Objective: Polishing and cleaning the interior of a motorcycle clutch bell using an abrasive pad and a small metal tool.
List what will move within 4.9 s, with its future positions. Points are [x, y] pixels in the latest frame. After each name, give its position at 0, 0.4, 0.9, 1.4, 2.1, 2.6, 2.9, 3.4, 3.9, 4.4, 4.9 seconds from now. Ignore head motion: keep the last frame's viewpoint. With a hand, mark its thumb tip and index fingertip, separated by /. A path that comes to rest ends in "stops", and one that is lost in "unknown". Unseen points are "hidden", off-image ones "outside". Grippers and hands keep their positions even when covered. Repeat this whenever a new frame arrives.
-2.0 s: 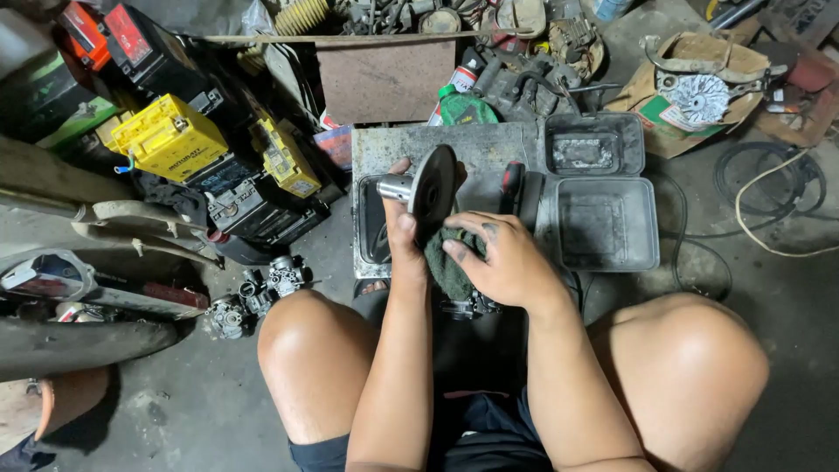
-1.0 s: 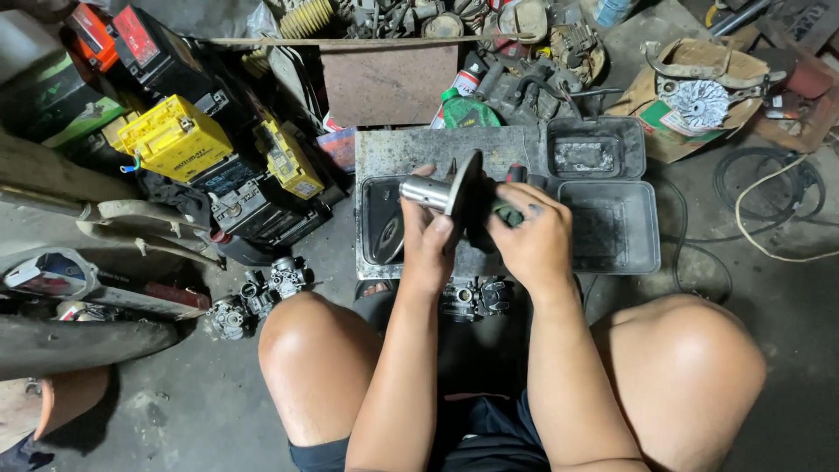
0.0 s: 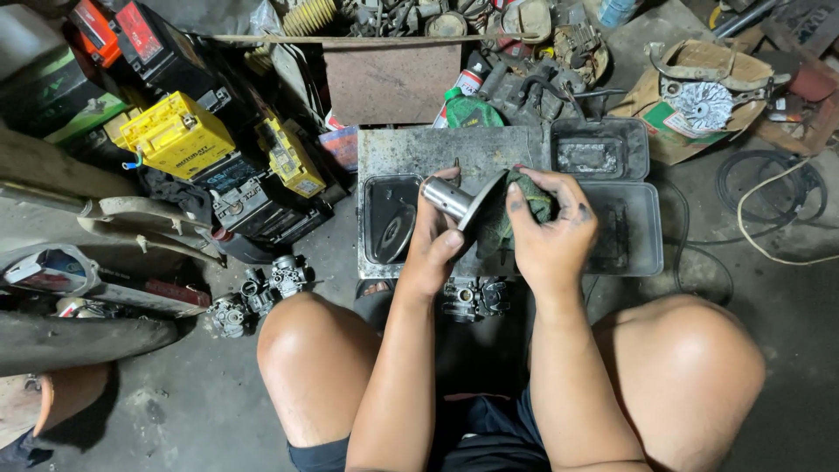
metal pulley disc with shaft: [473, 208] [448, 203] [454, 195] [430, 201] [434, 193] [471, 212] [468, 212] [459, 209] [464, 234] [458, 233] [489, 189]
green abrasive pad: [514, 210] [491, 226] [489, 217] [483, 222] [456, 264] [515, 214] [510, 217] [515, 217] [538, 241] [528, 249] [550, 207]
left hand: [457, 237]/[452, 169] [421, 231]/[439, 162] [448, 223]/[425, 167] [399, 228]/[410, 166] [409, 222]/[407, 164] [461, 243]/[455, 174] [460, 240]/[451, 172] [441, 235]/[434, 167] [426, 246]/[473, 183] [403, 216]/[450, 208] [426, 176]/[432, 185]
right hand: [515, 188]/[524, 179] [479, 211]/[483, 199] [475, 210]/[474, 197] [479, 209]/[479, 197] [448, 255]/[445, 242] [499, 190]/[516, 198] [511, 203]/[521, 190] [500, 198]/[522, 178] [515, 210]/[521, 207] [512, 213]/[511, 211] [536, 183]/[538, 179]

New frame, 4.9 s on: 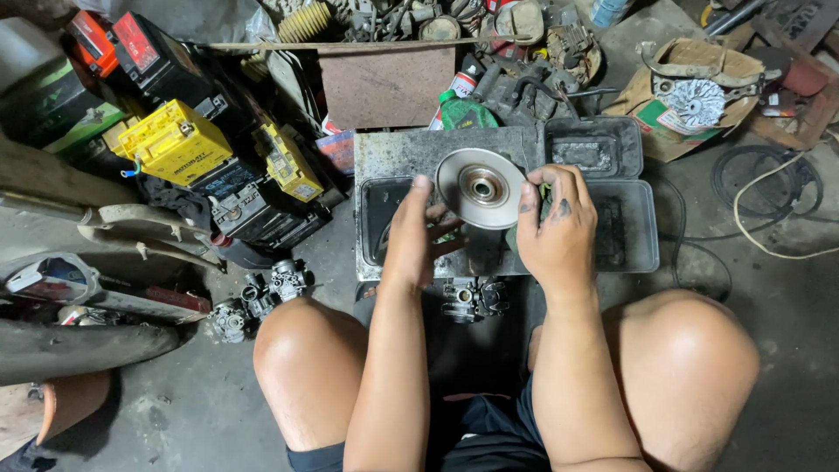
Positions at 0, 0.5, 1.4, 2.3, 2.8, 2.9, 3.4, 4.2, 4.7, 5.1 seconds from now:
metal pulley disc with shaft: [481, 189] [430, 204] [417, 205] [453, 230] [440, 232] [438, 231] [441, 230] [448, 229] [449, 230] [463, 231]
green abrasive pad: [541, 206] [467, 223] [493, 224] [491, 217] [483, 224] [482, 225] [486, 236] [486, 225] [489, 231] [504, 231]
left hand: [419, 177]/[427, 187] [413, 178]/[409, 194] [412, 192]/[397, 177] [463, 234]/[448, 196] [439, 220]/[445, 196] [433, 220]/[445, 198] [445, 225]/[441, 197] [452, 226]/[439, 192] [464, 248]/[447, 182] [486, 281]/[463, 184]
right hand: [527, 182]/[530, 178] [451, 210]/[454, 206] [512, 183]/[522, 186] [474, 208]/[482, 197] [491, 235]/[477, 207] [487, 242]/[472, 207] [470, 241]/[468, 217] [465, 237]/[473, 208] [469, 245]/[467, 219] [486, 219]/[481, 217]

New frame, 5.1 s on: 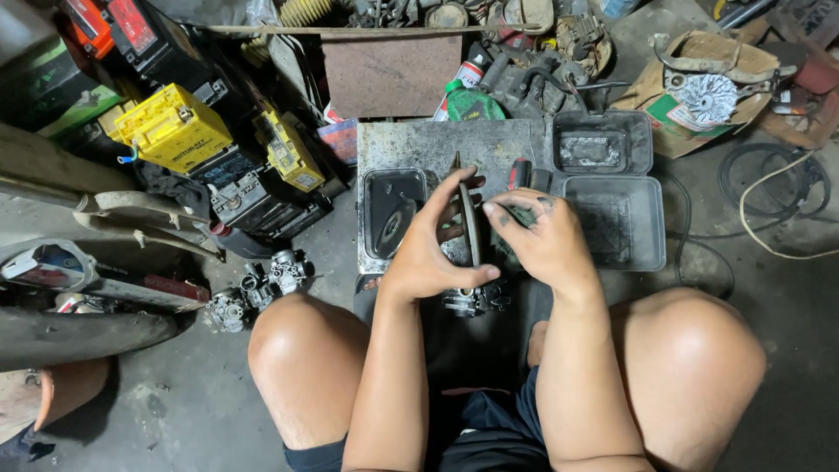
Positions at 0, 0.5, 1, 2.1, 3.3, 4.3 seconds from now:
metal pulley disc with shaft: [471, 226] [454, 224] [452, 223] [455, 227] [450, 218] [440, 224]
left hand: [494, 277]/[472, 176] [467, 246]/[454, 170] [466, 246]/[453, 169] [474, 275]/[455, 172] [479, 263]/[438, 163] [401, 204]/[453, 175]
right hand: [495, 213]/[489, 210] [480, 239]/[479, 218] [489, 234]/[495, 210] [503, 245]/[506, 213] [503, 206]/[511, 202] [514, 212]/[504, 202]

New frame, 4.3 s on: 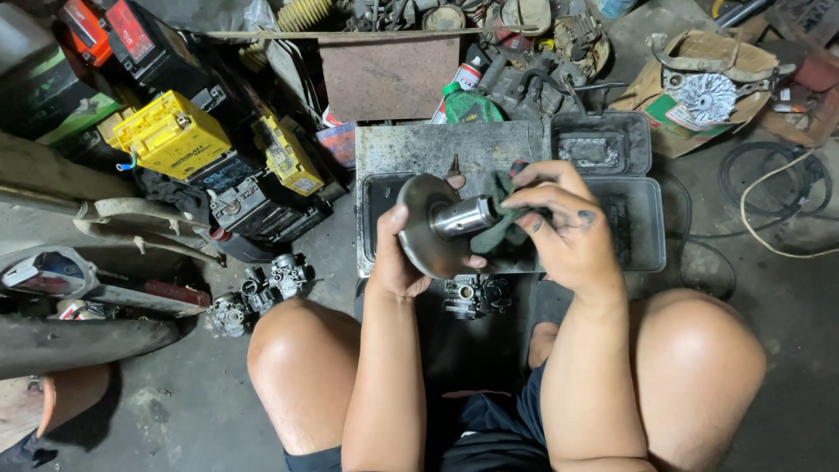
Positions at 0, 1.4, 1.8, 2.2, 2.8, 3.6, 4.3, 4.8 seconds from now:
metal pulley disc with shaft: [439, 224] [452, 231] [457, 232] [457, 226] [424, 228] [436, 241] [464, 249] [467, 245]
green abrasive pad: [502, 223] [505, 252] [511, 256] [511, 245] [518, 197] [514, 213] [517, 217] [487, 203]
left hand: [400, 204]/[453, 175] [467, 267]/[451, 169] [474, 287]/[454, 171] [476, 278]/[448, 168] [390, 255]/[433, 155] [391, 261]/[462, 170] [448, 275]/[487, 199] [470, 257]/[474, 207]
right hand: [513, 212]/[504, 202] [521, 233]/[517, 216] [515, 232]/[517, 222] [517, 213]/[514, 210] [544, 191]/[549, 181] [532, 198]/[531, 190] [527, 204]/[538, 190] [488, 247]/[479, 243]

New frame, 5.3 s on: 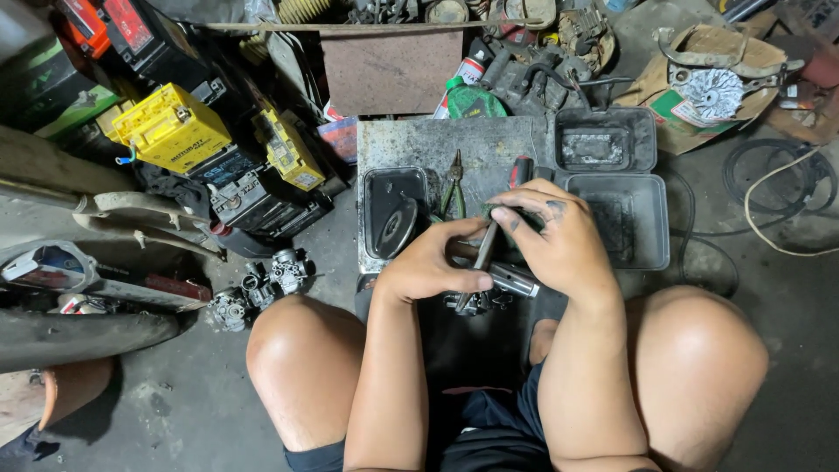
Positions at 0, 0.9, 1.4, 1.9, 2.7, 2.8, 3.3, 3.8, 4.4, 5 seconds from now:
metal pulley disc with shaft: [484, 262] [481, 260] [445, 236] [436, 208] [431, 205] [430, 204] [420, 217] [436, 234] [459, 254] [460, 257]
green abrasive pad: [509, 219] [494, 223] [489, 202] [488, 231] [467, 239] [466, 242] [470, 263] [485, 236] [472, 234] [499, 225]
left hand: [484, 287]/[483, 229] [488, 281]/[481, 206] [408, 233]/[463, 176] [408, 207]/[438, 160] [452, 269]/[405, 155] [453, 265]/[401, 158] [399, 270]/[398, 157] [398, 276]/[438, 169] [424, 285]/[485, 195] [430, 277]/[470, 214]
right hand: [495, 213]/[491, 206] [489, 223]/[486, 214] [488, 231]/[477, 205] [480, 238]/[474, 226] [459, 230]/[455, 219] [460, 239]/[449, 231] [471, 245]/[465, 235] [482, 225]/[475, 216] [482, 234]/[480, 237] [505, 209]/[503, 200]

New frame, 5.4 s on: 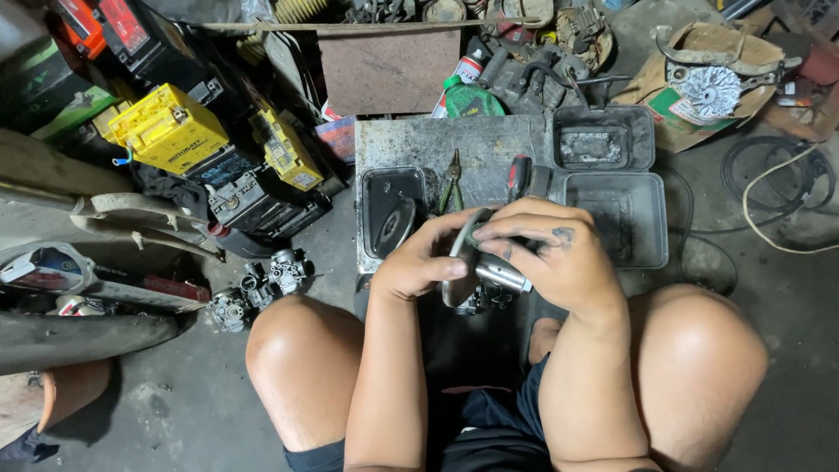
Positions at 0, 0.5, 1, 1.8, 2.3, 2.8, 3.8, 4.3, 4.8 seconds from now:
metal pulley disc with shaft: [467, 258] [472, 257] [449, 215] [440, 223] [425, 217] [432, 205] [412, 201] [423, 194] [416, 192]
green abrasive pad: [496, 237] [512, 228] [513, 230] [500, 198] [493, 209] [473, 226] [450, 227] [470, 236] [464, 218]
left hand: [460, 274]/[485, 222] [464, 281]/[485, 218] [435, 218]/[446, 165] [397, 200]/[459, 184] [363, 192]/[441, 171] [386, 192]/[428, 167] [384, 221]/[403, 149] [421, 219]/[396, 150] [413, 216]/[384, 161]
right hand: [486, 238]/[482, 239] [516, 207]/[513, 197] [521, 203]/[517, 192] [489, 222]/[493, 208] [488, 215]/[498, 197] [470, 227]/[460, 217] [453, 260]/[440, 250] [465, 229]/[462, 215] [457, 230]/[473, 221]

